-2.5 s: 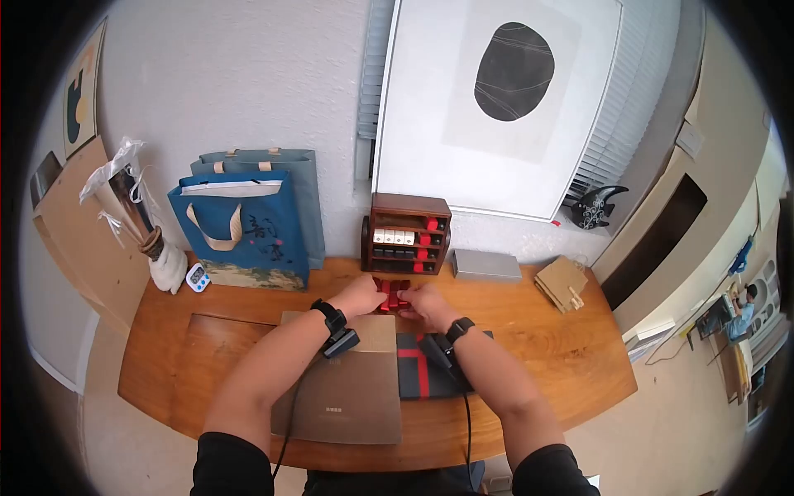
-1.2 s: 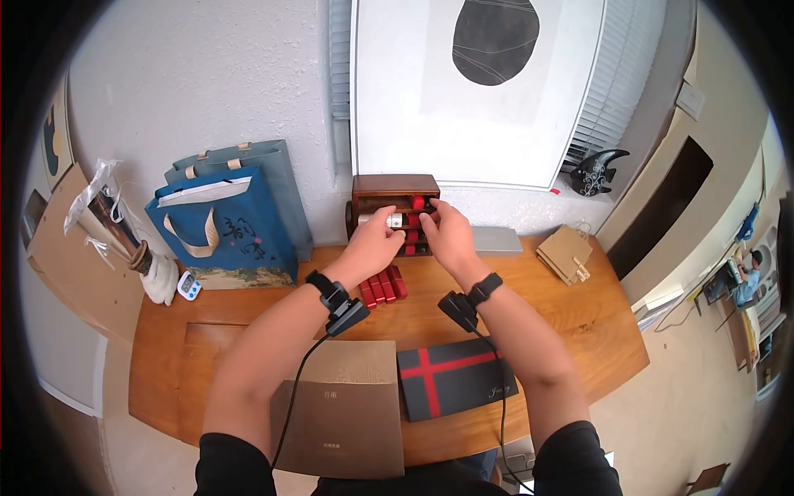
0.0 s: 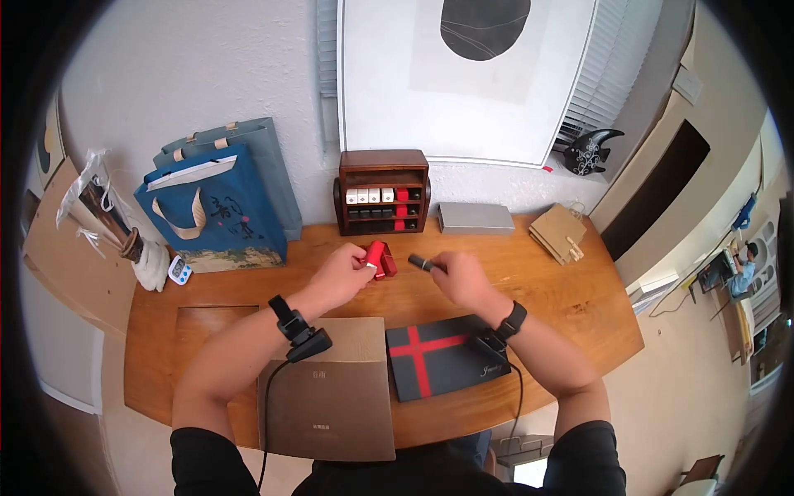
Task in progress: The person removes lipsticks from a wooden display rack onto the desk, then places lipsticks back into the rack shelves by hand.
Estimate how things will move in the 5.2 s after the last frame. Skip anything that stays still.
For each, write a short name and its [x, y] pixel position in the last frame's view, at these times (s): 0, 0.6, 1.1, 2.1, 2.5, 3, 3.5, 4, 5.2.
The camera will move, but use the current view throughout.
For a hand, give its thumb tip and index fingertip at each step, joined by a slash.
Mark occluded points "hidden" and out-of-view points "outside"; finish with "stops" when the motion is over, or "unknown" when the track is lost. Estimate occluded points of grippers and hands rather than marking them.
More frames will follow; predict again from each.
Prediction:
red round lipstick with silver band: [373, 257] [409, 299] [398, 304] stops
black round lipstick: [423, 264] [406, 283] [398, 290] stops
red round lipstick with silver band: [402, 195] [402, 195] [402, 195] [402, 195] [402, 195] [402, 195] [402, 195] [402, 195] [369, 278]
black round lipstick: [416, 195] [416, 195] [416, 195] [416, 195] [416, 195] [416, 195] [416, 195] [414, 195] [419, 278]
white square lipstick: [352, 196] [352, 196] [352, 196] [356, 206] [365, 222] [375, 241] stops
white square lipstick: [362, 196] [362, 196] [362, 196] [367, 205] [366, 222] [400, 258] [414, 276] stops
white square lipstick: [373, 195] [373, 195] [373, 195] [379, 203] [378, 217] [450, 259] [428, 267] stops
white square lipstick: [387, 195] [387, 195] [387, 195] [388, 200] [441, 288] stops
left hand: [374, 268]/[368, 264] [395, 307]/[390, 298] [355, 238]/[343, 218] [354, 216]/[349, 213] [373, 226]/[365, 229] [400, 265]/[388, 259] [410, 265]/[396, 262] [376, 220]/[368, 201] [362, 291]/[354, 284]
right hand: [434, 270]/[433, 264] [417, 280]/[409, 275] [414, 254]/[411, 240] [386, 209]/[393, 213] [378, 224]/[386, 225] [453, 263]/[460, 259] [433, 269]/[440, 268] [406, 200]/[417, 197] [433, 284]/[437, 284]

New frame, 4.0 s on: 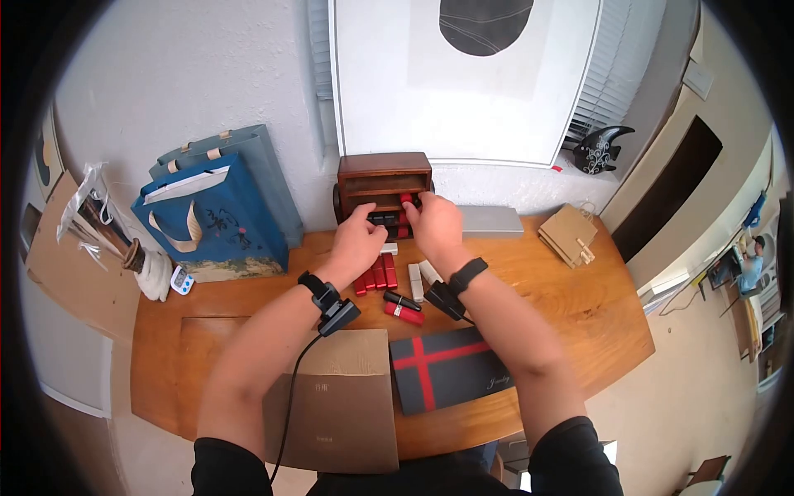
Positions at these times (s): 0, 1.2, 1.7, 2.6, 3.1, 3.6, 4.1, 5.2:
red round lipstick with silver band: [406, 198] [372, 288] [378, 298] [381, 307] stops
black round lipstick: [417, 200] [424, 288] [417, 293] stops
bunch of black square lipsticks: [383, 219] [383, 219] [383, 219] [373, 222] [369, 228] [334, 287] [333, 307] [341, 309]
left hand: [378, 227]/[370, 207] [364, 302]/[356, 295] [378, 314]/[364, 306] [363, 235]/[351, 220] [359, 222]/[355, 230] [328, 286]/[317, 290] [326, 302]/[313, 306] [370, 251]/[354, 231]
right hand: [409, 205]/[420, 202] [438, 295]/[443, 294] [428, 307]/[435, 305] [384, 228]/[395, 219] [384, 226]/[392, 226] [347, 288]/[359, 282] [370, 294]/[378, 296] [395, 250]/[405, 233]

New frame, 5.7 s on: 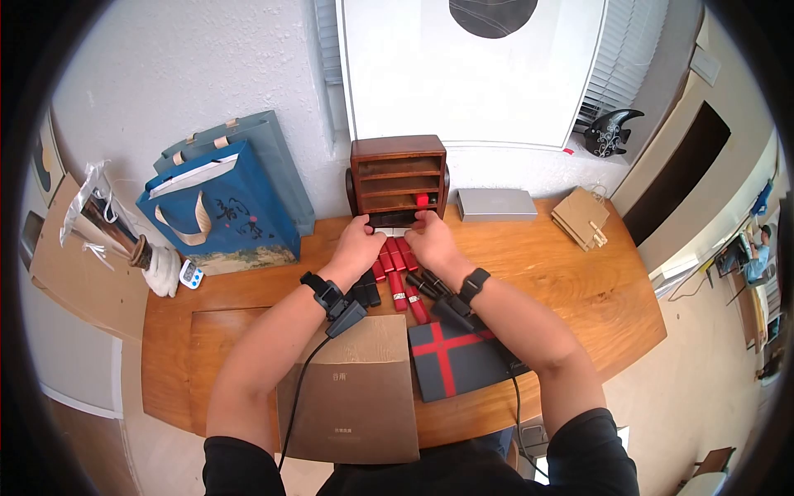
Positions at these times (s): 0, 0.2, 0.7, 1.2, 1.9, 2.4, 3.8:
black textured lipstick: [376, 221] [376, 220] [375, 220] [370, 226] [380, 236] [427, 254] [417, 258]
black textured lipstick: [387, 219] [387, 219] [386, 219] [383, 224] [391, 233] [438, 252] [441, 252]
black textured lipstick: [398, 218] [398, 218] [397, 218] [395, 223] [405, 232] [454, 253] [455, 236]
black textured lipstick: [409, 218] [409, 218] [409, 216] [408, 220] [418, 228] [464, 247] [472, 262]
left hand: [380, 236]/[364, 217] [382, 235]/[365, 219] [379, 237]/[367, 218] [369, 227]/[369, 229] [390, 246]/[386, 244] [442, 265]/[433, 267] [405, 222]/[408, 225]
right hand: [407, 235]/[418, 217] [403, 235]/[418, 215] [405, 235]/[418, 211] [405, 227]/[415, 222] [418, 241]/[423, 239] [464, 252]/[464, 256] [470, 240]/[469, 237]

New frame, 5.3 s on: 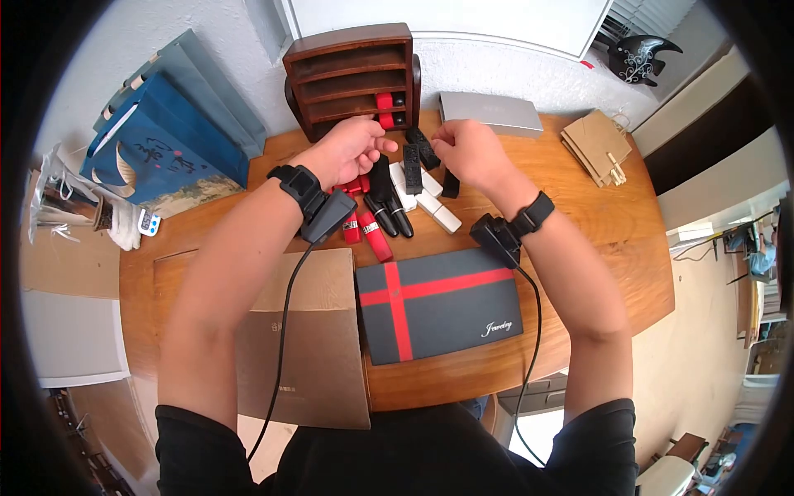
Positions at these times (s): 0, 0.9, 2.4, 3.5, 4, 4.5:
bunch of black square lipsticks: [257, 239] [257, 239] [257, 239] [288, 226] [277, 225] [291, 235]
black textured lipstick: [380, 177] [378, 172] [392, 166] [492, 190] stops
black textured lipstick: [412, 169] [412, 157] [455, 173] stops
black textured lipstick: [450, 184] hidden [469, 175] [474, 183] stops
left hand: [382, 129]/[385, 128] [383, 188]/[363, 189] [398, 183]/[381, 199] [288, 196]/[282, 195] [281, 221]/[265, 203] [306, 192]/[295, 192]
right hand: [440, 144]/[440, 145] [409, 177]/[429, 161] [469, 193]/[482, 179] [490, 176]/[507, 179] [319, 233]/[332, 219] [364, 173]/[378, 173]

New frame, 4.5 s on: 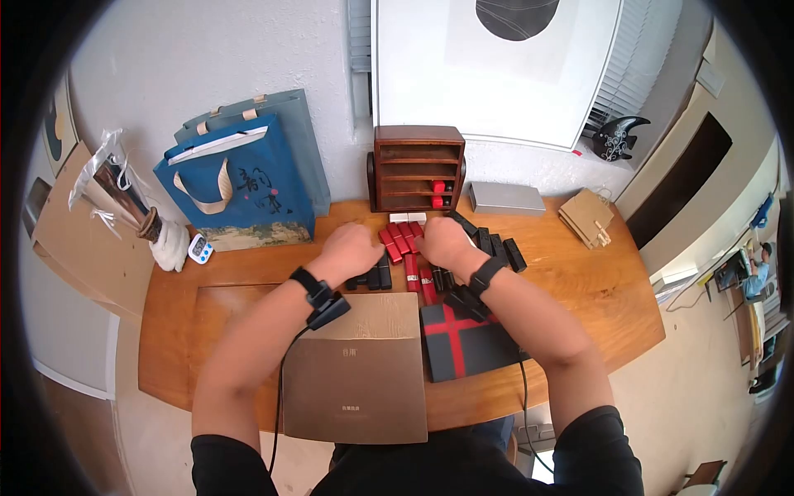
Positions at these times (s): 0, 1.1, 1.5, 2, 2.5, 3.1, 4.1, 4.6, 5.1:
red square lipstick: [390, 246] [390, 230] [387, 179] [388, 157] stops
red square lipstick: [398, 239] [398, 239] [398, 239] [398, 239] [398, 239] [405, 231] [415, 162] [412, 153] [410, 154]
red square lipstick: [408, 237] [408, 237] [408, 237] [408, 237] [408, 237] [412, 233] [437, 161] [422, 154] [422, 154]
red square lipstick: [418, 232] [426, 232] [425, 177] [404, 157] stops
left hand: [380, 247]/[367, 247] [389, 248]/[373, 246] [384, 190]/[386, 198] [389, 153]/[388, 166] [382, 154]/[382, 166] [409, 245]/[395, 237] [416, 166]/[418, 180] [416, 156]/[413, 178] [404, 166]/[405, 184]
right hand: [422, 239]/[431, 240] [430, 243]/[433, 242] [432, 184]/[439, 184] [402, 164]/[413, 154] [420, 171]/[418, 160] [410, 240]/[424, 236] [434, 172]/[445, 168] [422, 157]/[427, 154] [433, 183]/[433, 183]

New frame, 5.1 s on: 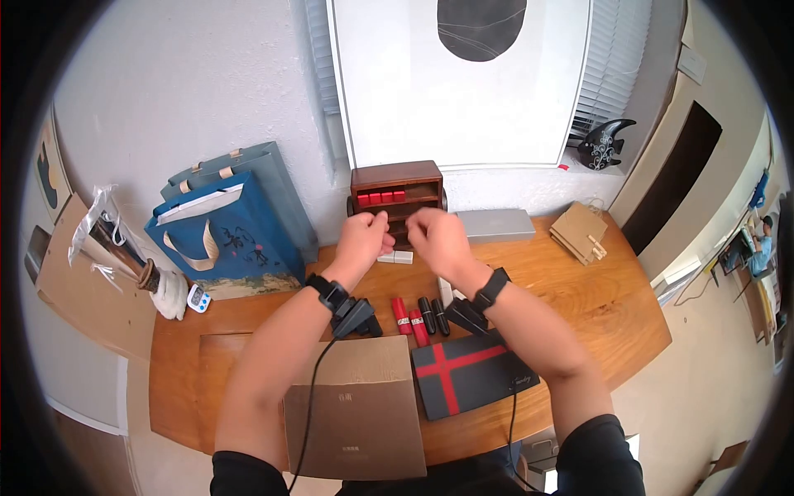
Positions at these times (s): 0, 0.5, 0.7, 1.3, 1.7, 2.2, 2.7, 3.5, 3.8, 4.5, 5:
white square lipstick: [395, 257] [393, 260] [399, 264] [406, 261] [378, 234] [367, 218] stops
white square lipstick: [445, 293] [445, 293] [445, 293] [434, 281] [414, 236] [379, 218] stops
white square lipstick: [452, 280] [452, 280] [452, 280] [452, 280] [452, 280] hidden hidden [468, 288] [450, 264] [397, 260] [370, 261]
white square lipstick: hidden hidden hidden hidden hidden hidden hidden [459, 302] [470, 283] [405, 214] [389, 213]
left hand: [383, 209]/[386, 227] [380, 274]/[374, 276] [389, 271]/[378, 270] [400, 272]/[391, 266] [383, 240]/[382, 252] [367, 223]/[372, 232] [373, 230]/[376, 241] [446, 281]/[452, 278] [436, 274]/[431, 266] [394, 268]/[391, 257] [376, 269]/[373, 256]
right hand: [412, 225]/[413, 224] [420, 272]/[418, 266] [429, 256]/[431, 254] [439, 290]/[449, 287] [416, 240]/[424, 245] [380, 228]/[385, 221] [398, 222]/[400, 228] [470, 315]/[478, 311] [480, 294]/[490, 290] [407, 223]/[420, 228] [400, 233]/[400, 239]

